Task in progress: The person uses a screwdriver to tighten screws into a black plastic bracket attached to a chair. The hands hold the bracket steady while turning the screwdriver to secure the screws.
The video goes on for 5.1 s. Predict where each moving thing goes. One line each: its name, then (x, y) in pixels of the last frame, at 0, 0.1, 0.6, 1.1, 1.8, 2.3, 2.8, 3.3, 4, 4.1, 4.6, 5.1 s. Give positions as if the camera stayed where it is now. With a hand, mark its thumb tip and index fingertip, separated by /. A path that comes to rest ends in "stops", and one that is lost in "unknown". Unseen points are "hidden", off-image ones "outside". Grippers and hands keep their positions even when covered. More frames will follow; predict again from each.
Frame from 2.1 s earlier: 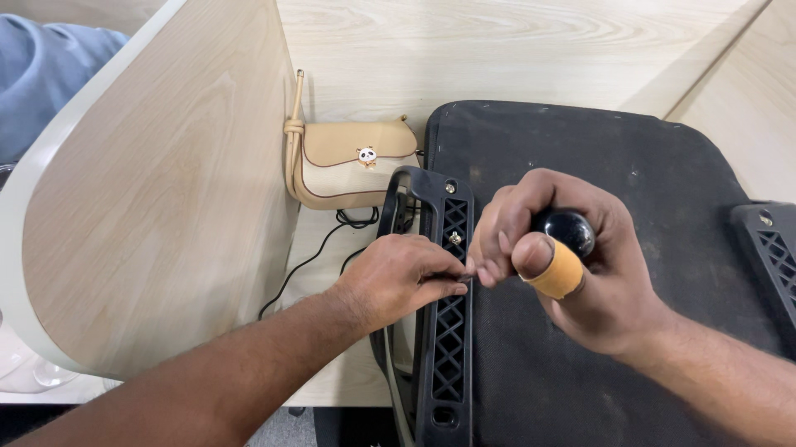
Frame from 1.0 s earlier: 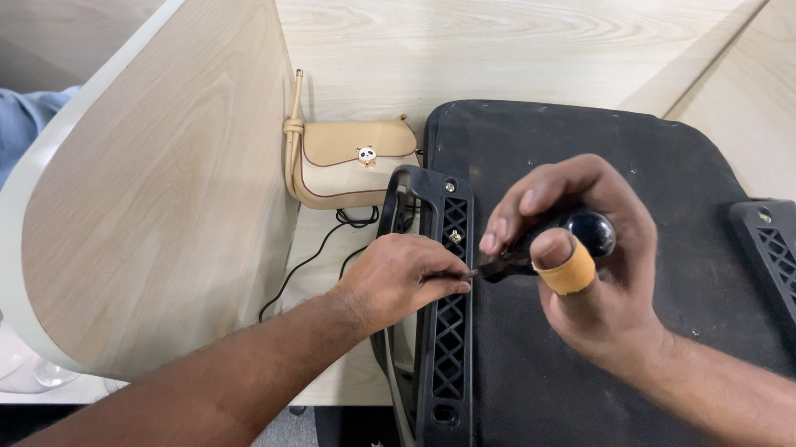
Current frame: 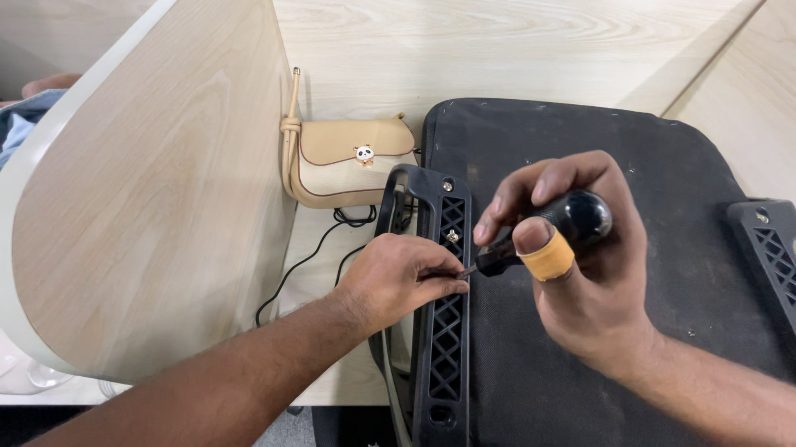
black-handled screwdriver: (545, 228) (564, 228) (551, 222) (546, 219) (529, 219) (567, 228) (588, 233) (607, 235) (577, 218) (555, 222) (560, 249) (557, 232)
right hand: (541, 238)/(547, 207) (533, 233)/(534, 221) (494, 227)/(510, 233) (488, 226)/(506, 233) (576, 202)/(526, 191) (525, 234)/(525, 252) (535, 249)/(559, 271) (586, 226)/(579, 243) (538, 238)/(552, 257) (537, 242)/(529, 224) (502, 271)/(519, 264) (501, 268)/(529, 268)

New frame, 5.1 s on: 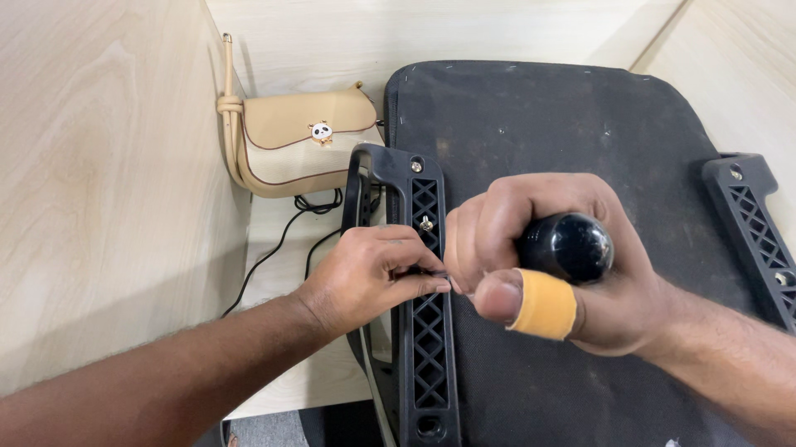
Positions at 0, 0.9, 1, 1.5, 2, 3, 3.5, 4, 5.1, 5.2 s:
black-handled screwdriver: (557, 248) (579, 249) (574, 258) (596, 268) (570, 249) (579, 256) (544, 251) (594, 265) (584, 256) (580, 249)
left hand: (444, 292)/(433, 274) (446, 294)/(434, 277) (446, 290)/(433, 276) (446, 291)/(436, 274) (443, 287)/(433, 274) (442, 298)/(430, 276) (446, 290)/(433, 273) (444, 295)/(436, 275) (434, 317)/(429, 257) (436, 313)/(431, 260)
right hand: (490, 302)/(522, 290) (516, 288)/(547, 297) (516, 305)/(541, 302) (531, 285)/(541, 288) (523, 298)/(539, 296) (533, 300)/(546, 311) (571, 275)/(516, 266) (562, 283)/(544, 293) (543, 267)/(540, 290) (538, 270)/(534, 282)

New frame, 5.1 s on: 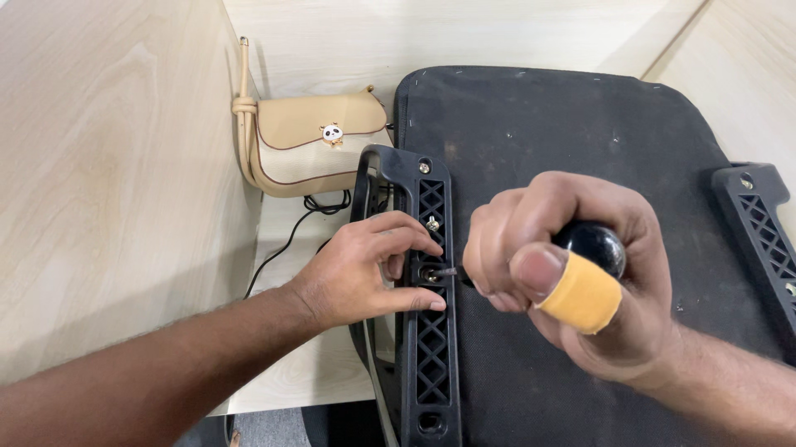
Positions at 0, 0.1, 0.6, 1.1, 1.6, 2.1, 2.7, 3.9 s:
black-handled screwdriver: (582, 248) (578, 242) (552, 229) (503, 274) (562, 203) (506, 201) (547, 209) (543, 186)
left hand: (438, 315)/(434, 256) (440, 311)/(436, 259) (437, 289)/(438, 271) (432, 290)/(438, 271) (443, 299)/(435, 263) (456, 286)/(447, 273) (452, 288)/(445, 271) (453, 280)/(442, 265)
right hand: (541, 258)/(539, 283) (536, 261)/(534, 275) (499, 242)/(506, 241) (528, 298)/(502, 241) (535, 217)/(517, 213) (446, 212)/(457, 222) (494, 184)/(488, 239) (489, 150)/(483, 218)

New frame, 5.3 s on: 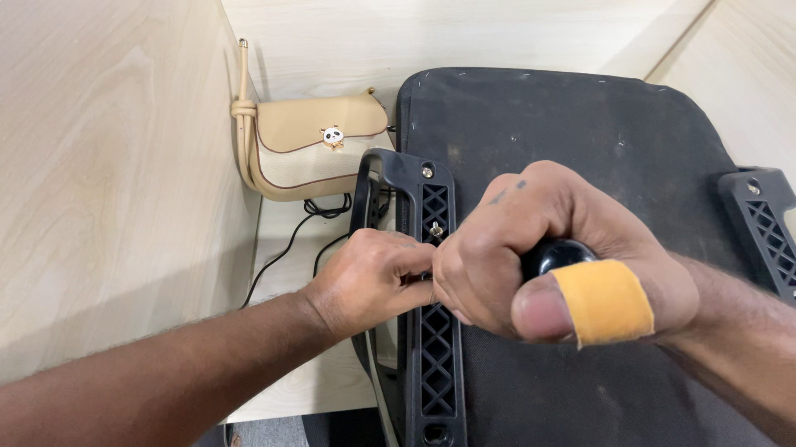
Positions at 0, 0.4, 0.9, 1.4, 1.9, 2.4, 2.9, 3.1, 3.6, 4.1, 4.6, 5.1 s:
black-handled screwdriver: (555, 258) (556, 251) (584, 294) (540, 301) (511, 280) (515, 233) (512, 230) (510, 219) (508, 225) (504, 236) (494, 228) (511, 221)
left hand: (447, 294)/(435, 275) (443, 293)/(432, 276) (459, 300)/(458, 272) (459, 290)/(458, 269) (452, 289)/(450, 267) (457, 278)/(449, 260) (464, 279)/(451, 266) (470, 281)/(451, 269) (457, 276)/(446, 259) (459, 281)/(450, 271) (463, 285)/(441, 274) (385, 245)/(387, 246)
right hand: (531, 315)/(568, 319) (531, 264)/(493, 276) (539, 347)/(590, 363) (531, 352)/(534, 267) (509, 320)/(541, 233) (494, 268)/(529, 170) (482, 261)/(567, 169) (496, 246)/(557, 150) (482, 258)/(517, 166) (504, 279)/(545, 184) (492, 263)/(520, 168) (495, 248)/(542, 159)

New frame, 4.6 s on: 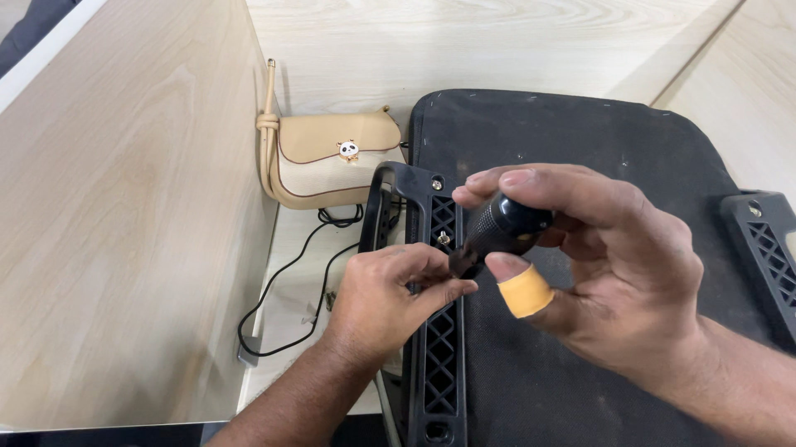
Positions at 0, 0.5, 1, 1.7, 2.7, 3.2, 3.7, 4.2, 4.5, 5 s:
black-handled screwdriver: (495, 232) (510, 226) (518, 221) (515, 197) (533, 236) (526, 251) (516, 245) (517, 249) (521, 263) (514, 260)
left hand: (468, 291)/(447, 281) (395, 251)/(396, 253) (415, 280)/(412, 313) (438, 312)/(432, 316) (435, 311)/(427, 313) (438, 311)/(431, 313) (436, 314)/(425, 309) stops
right hand: (493, 265)/(517, 179) (496, 251)/(537, 172) (497, 246)/(527, 161) (511, 204)/(521, 133) (527, 252)/(565, 186) (527, 280)/(589, 207) (517, 270)/(574, 201) (511, 284)/(570, 216) (528, 301)/(569, 234) (519, 285)/(549, 221)

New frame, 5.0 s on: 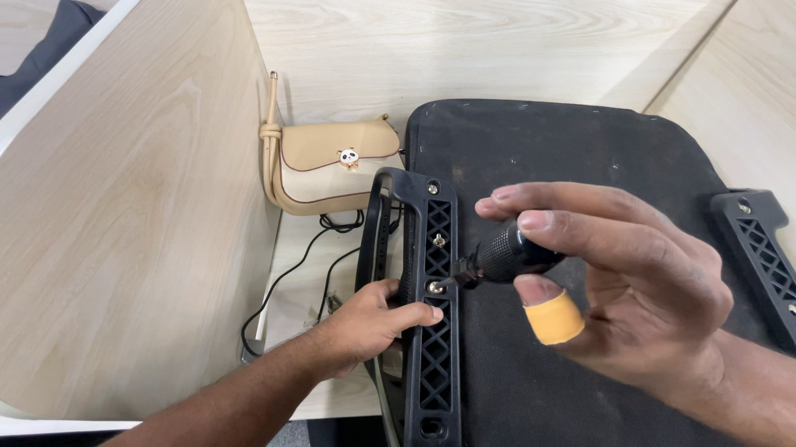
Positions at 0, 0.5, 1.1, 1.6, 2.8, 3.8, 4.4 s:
black-handled screwdriver: (502, 257) (507, 272) (502, 273) (507, 282) (510, 274) (510, 271) (515, 255)
right hand: (509, 281)/(533, 219) (501, 314)/(544, 247) (487, 310)/(555, 249) (508, 326)/(551, 256) (523, 301)/(546, 243) (527, 307)/(554, 252) (517, 278)/(559, 207)

